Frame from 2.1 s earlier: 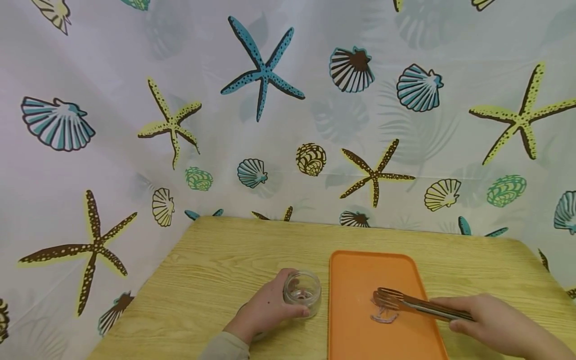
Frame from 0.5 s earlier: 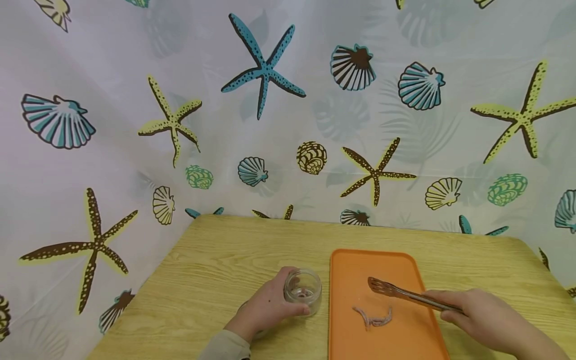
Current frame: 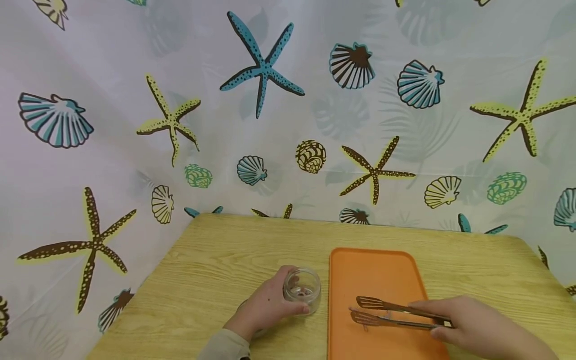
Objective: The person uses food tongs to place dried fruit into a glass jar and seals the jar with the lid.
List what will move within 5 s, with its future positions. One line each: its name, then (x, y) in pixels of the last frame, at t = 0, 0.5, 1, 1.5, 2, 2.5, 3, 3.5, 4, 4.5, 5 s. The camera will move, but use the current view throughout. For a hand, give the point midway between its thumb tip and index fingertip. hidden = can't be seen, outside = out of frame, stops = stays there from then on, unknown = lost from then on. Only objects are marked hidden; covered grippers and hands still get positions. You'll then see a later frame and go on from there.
metal food tongs: (403, 316) (396, 303) (395, 310) (384, 294) (365, 282) (352, 280) (361, 281) (384, 289) (413, 298) (418, 300) (419, 298)
thin dried fruit strip: (363, 306) (363, 306) (350, 305) (344, 285) (324, 275) (301, 286) hidden hidden hidden hidden hidden
short dried fruit strip: (378, 305) (378, 305) (378, 305) (378, 305) (378, 305) (378, 305) (378, 305) (378, 305) (378, 305) (380, 296) (380, 291)
right hand: (388, 307) (384, 298) (382, 303) (373, 287) (354, 277) (341, 274) (351, 277) (370, 282) (396, 291) (403, 296) (404, 293)

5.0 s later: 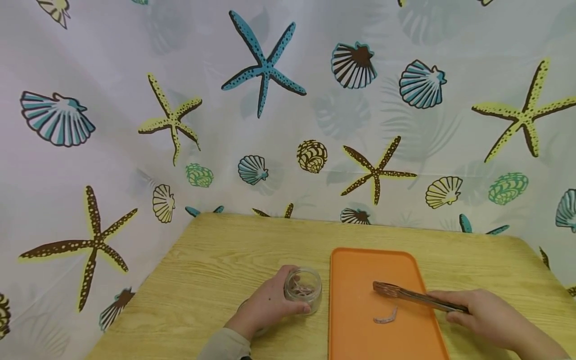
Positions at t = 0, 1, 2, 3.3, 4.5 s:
metal food tongs: (419, 298) (387, 286) (350, 280) (367, 283) (425, 317)
short dried fruit strip: (383, 290) (349, 276) (310, 277) hidden hidden
right hand: (405, 293) (376, 279) (342, 273) (354, 276) (410, 306)

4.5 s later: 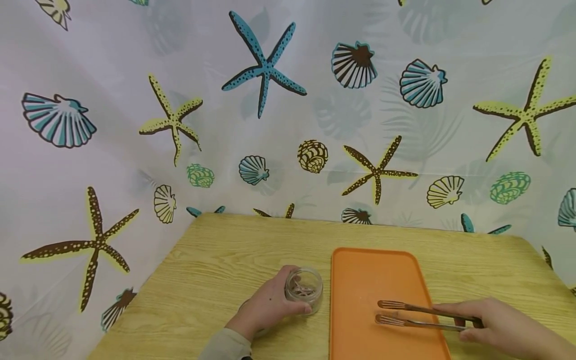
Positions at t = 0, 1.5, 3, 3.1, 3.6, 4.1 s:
metal food tongs: (427, 317) (408, 293) (350, 279) (351, 279) (367, 276) (399, 267)
curved dried fruit strip: (389, 319) (368, 287) (305, 288) hidden hidden hidden
right hand: (411, 306) (393, 288) (337, 270) (337, 271) (352, 270) (378, 262)

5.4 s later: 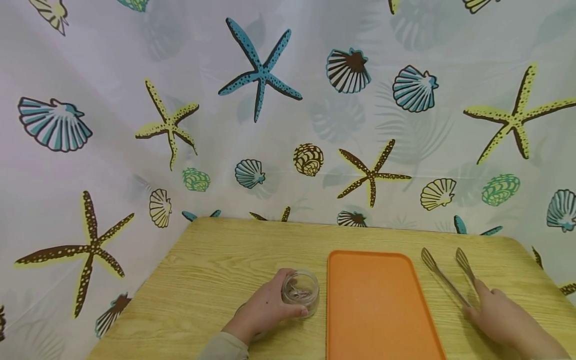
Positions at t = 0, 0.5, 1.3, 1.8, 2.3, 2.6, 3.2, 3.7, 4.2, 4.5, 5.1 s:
metal food tongs: (461, 287) (462, 287) (467, 297) stops
white jar lid: hidden hidden hidden hidden hidden hidden hidden (253, 320) (258, 318) (265, 312) (273, 294)
left hand: (287, 277) (287, 277) (287, 278) (287, 277) (287, 277) (287, 278) (283, 280) (243, 301) (246, 306) (254, 297) (265, 280)
right hand: (434, 285) (428, 282) (381, 267) (334, 265) (303, 277) (294, 279) (286, 280) (287, 278) (285, 279) stops

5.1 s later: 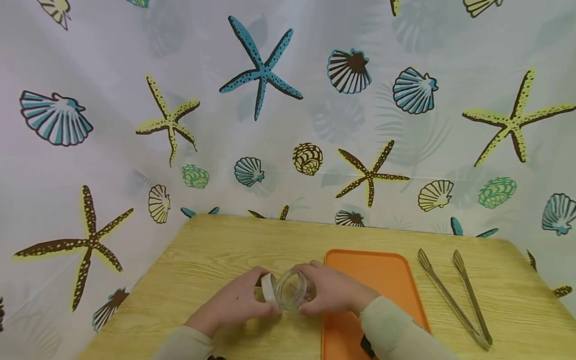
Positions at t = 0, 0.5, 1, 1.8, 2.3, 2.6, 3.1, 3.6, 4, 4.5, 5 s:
white jar lid: (270, 292) (280, 288) (283, 289) (286, 288) stops
left hand: (263, 278) (271, 272) (274, 273) (277, 274) (277, 268) (279, 272) (277, 265) (278, 266) stops

